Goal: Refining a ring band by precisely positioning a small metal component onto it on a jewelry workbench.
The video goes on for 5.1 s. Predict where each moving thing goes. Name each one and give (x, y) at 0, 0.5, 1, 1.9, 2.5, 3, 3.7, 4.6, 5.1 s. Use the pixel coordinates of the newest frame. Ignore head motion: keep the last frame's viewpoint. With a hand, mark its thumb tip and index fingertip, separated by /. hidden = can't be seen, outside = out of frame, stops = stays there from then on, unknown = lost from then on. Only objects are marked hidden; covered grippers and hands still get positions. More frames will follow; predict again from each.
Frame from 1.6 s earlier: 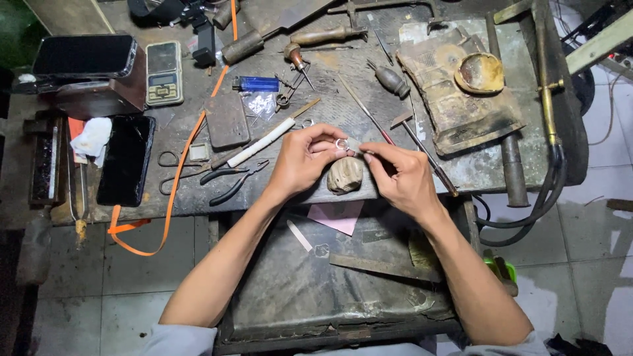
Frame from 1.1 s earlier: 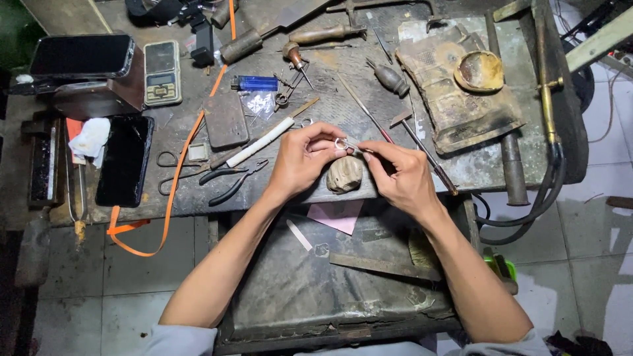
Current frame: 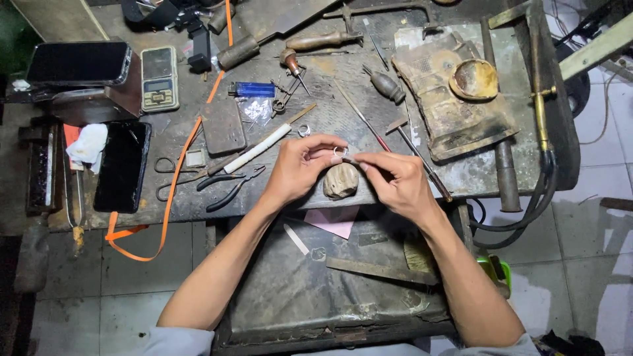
silver ring band: (340, 152) (342, 153) (342, 153) (340, 151) (338, 151) (339, 150) (332, 141) (344, 148) (343, 148)
left hand: (340, 158)/(343, 138) (340, 158)/(345, 137) (339, 157)/(346, 138) (337, 158)/(343, 139) (338, 159)/(339, 139) (339, 159)/(339, 138) (345, 157)/(337, 127) (353, 157)/(350, 136) (351, 160)/(349, 138)

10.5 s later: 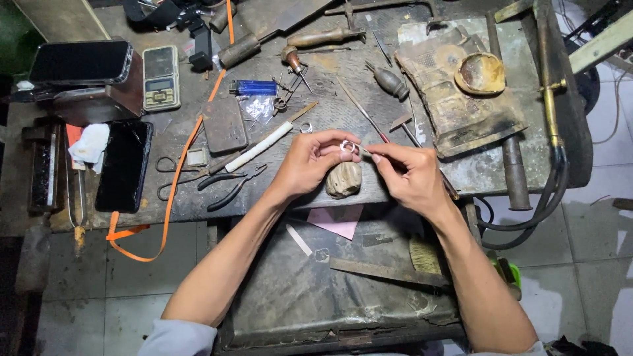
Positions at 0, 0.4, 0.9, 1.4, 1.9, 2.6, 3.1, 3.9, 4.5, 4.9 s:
left hand: (352, 157)/(359, 137) (352, 156)/(358, 138) (352, 158)/(357, 138) (352, 158)/(349, 137) (352, 160)/(346, 140) (353, 160)/(347, 140) (353, 160)/(347, 139) (352, 159)/(348, 138) stops

